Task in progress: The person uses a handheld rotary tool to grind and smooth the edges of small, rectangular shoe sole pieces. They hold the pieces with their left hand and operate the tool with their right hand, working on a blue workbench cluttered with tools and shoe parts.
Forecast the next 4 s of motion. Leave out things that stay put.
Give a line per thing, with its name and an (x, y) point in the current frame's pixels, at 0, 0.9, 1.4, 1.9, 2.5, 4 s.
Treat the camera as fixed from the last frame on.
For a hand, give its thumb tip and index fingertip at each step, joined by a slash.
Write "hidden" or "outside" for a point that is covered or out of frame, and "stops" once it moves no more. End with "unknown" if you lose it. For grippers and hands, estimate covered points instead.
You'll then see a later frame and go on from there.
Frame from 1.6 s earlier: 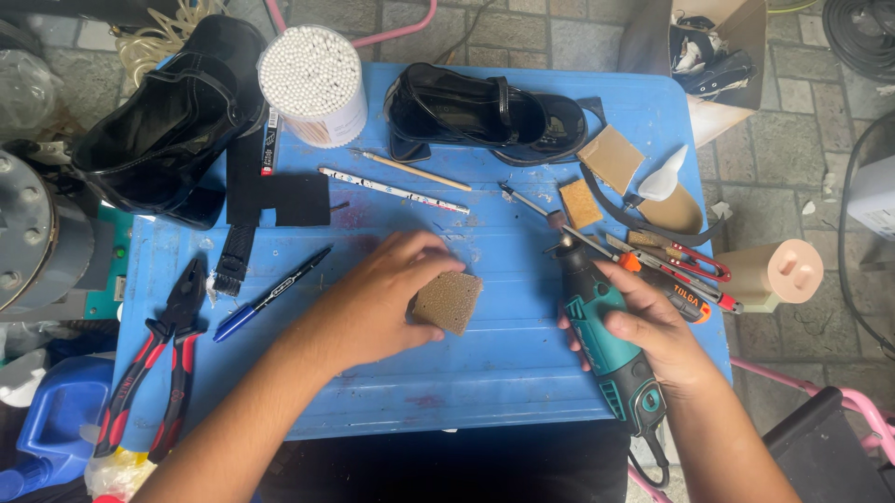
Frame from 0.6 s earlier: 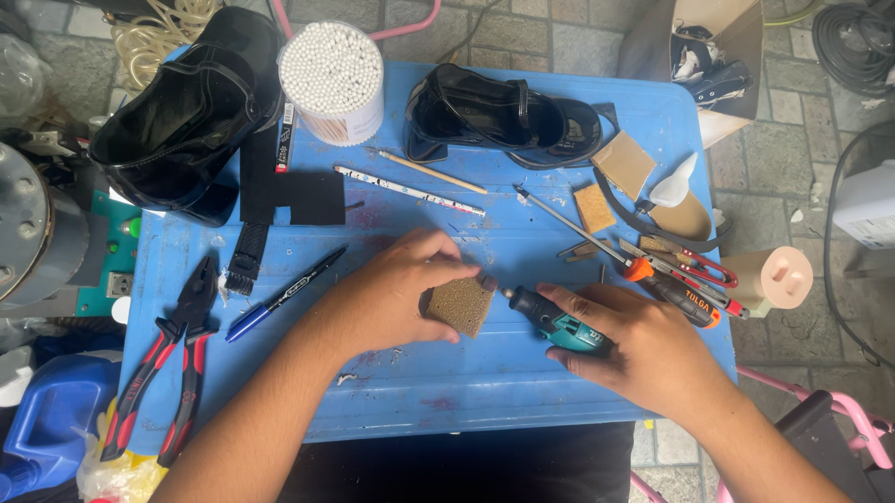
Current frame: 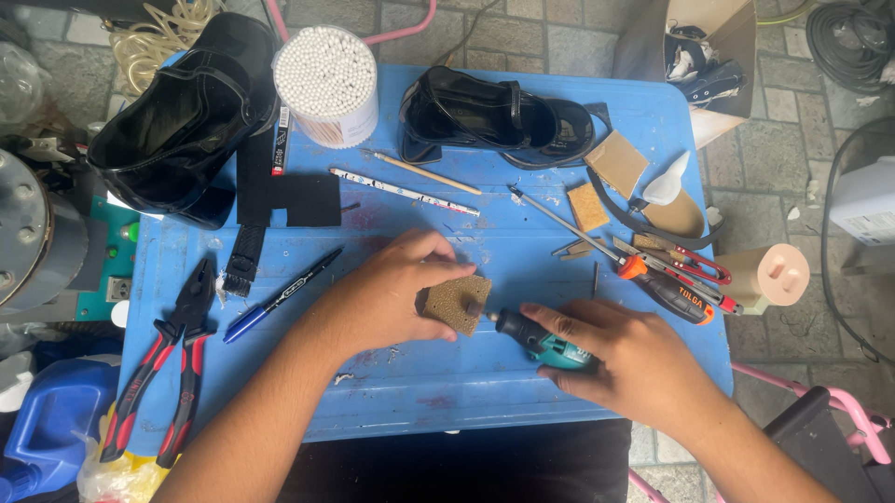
teal and black rotary tool: (557, 348) (564, 339) (569, 333) (564, 321) (559, 342) (560, 338)
right hand: (548, 383)/(519, 306) (552, 375)/(528, 298) (554, 364)/(539, 292) (553, 352)/(535, 282) (559, 370)/(527, 302) (549, 364)/(529, 298)

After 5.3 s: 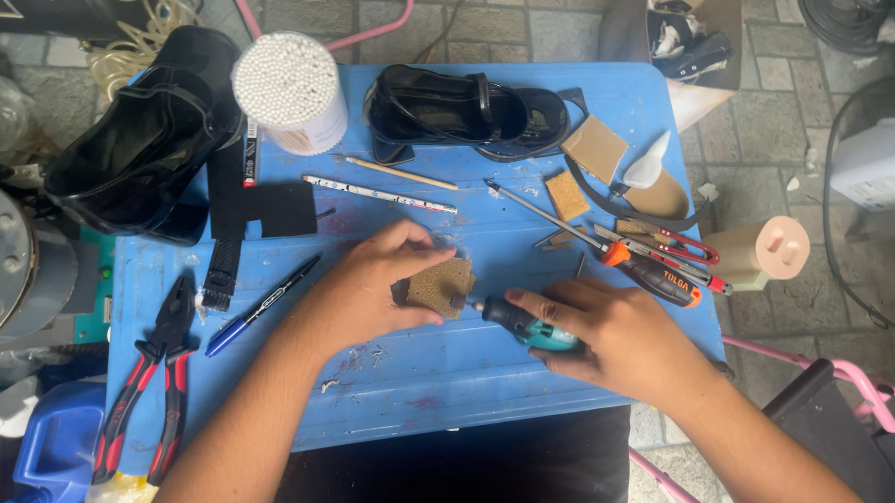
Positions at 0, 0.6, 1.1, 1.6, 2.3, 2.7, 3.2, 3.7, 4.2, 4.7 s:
teal and black rotary tool: (544, 330) (538, 348) (540, 334) (537, 345) (538, 346) (548, 325) (545, 326) (541, 322) (536, 337) (536, 336)
tan rectangular sole piece: (441, 285) (441, 288) (438, 285) (437, 285) (438, 286) (431, 304) stops
left hand: (438, 329)/(457, 257) (435, 326)/(452, 256) (436, 328)/(451, 257) (434, 324)/(448, 255) (434, 324)/(449, 255) (423, 346)/(451, 271) (426, 345)/(445, 276) stops
right hand: (550, 361)/(512, 294) (544, 380)/(498, 314) (540, 359)/(505, 294) (544, 375)/(496, 311) (546, 377)/(500, 312) (537, 356)/(517, 286) (535, 353)/(514, 287) (533, 350)/(516, 283) (540, 365)/(505, 302) (534, 364)/(505, 297)

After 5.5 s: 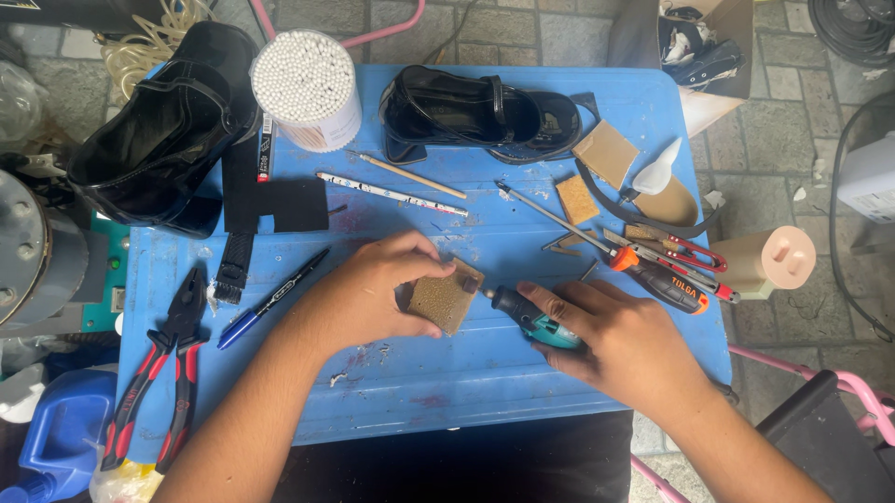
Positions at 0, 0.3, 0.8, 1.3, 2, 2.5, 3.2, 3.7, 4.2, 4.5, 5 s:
teal and black rotary tool: (551, 327) (545, 331) (546, 328) (557, 322) (546, 326) (543, 326) (555, 327) (549, 345) (554, 346) (569, 313) (558, 305)
left hand: (437, 338)/(455, 271) (436, 340)/(454, 271) (438, 341)/(453, 273) (443, 331)/(457, 262) (444, 324)/(456, 258) (447, 322)/(457, 258) (435, 325)/(458, 257) (437, 327)/(458, 263) (440, 327)/(460, 256) (430, 320)/(460, 252) (441, 322)/(460, 251)
right hand: (541, 350)/(524, 287) (539, 354)/(520, 294) (538, 353)/(521, 286) (547, 349)/(530, 281) (538, 349)/(519, 287) (534, 353)/(520, 286) (545, 354)/(527, 284) (550, 371)/(515, 307) (558, 374)/(520, 308) (557, 344)/(544, 274) (546, 331)/(533, 263)

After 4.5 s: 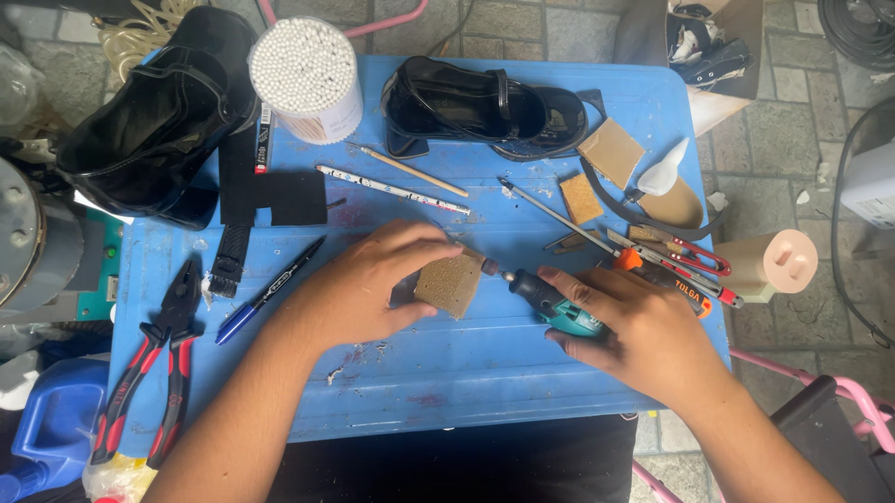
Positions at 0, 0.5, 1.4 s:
teal and black rotary tool: (569, 312) (558, 303) (549, 320)
right hand: (556, 343)/(544, 272) (545, 330)/(534, 260) (539, 349)/(522, 281)

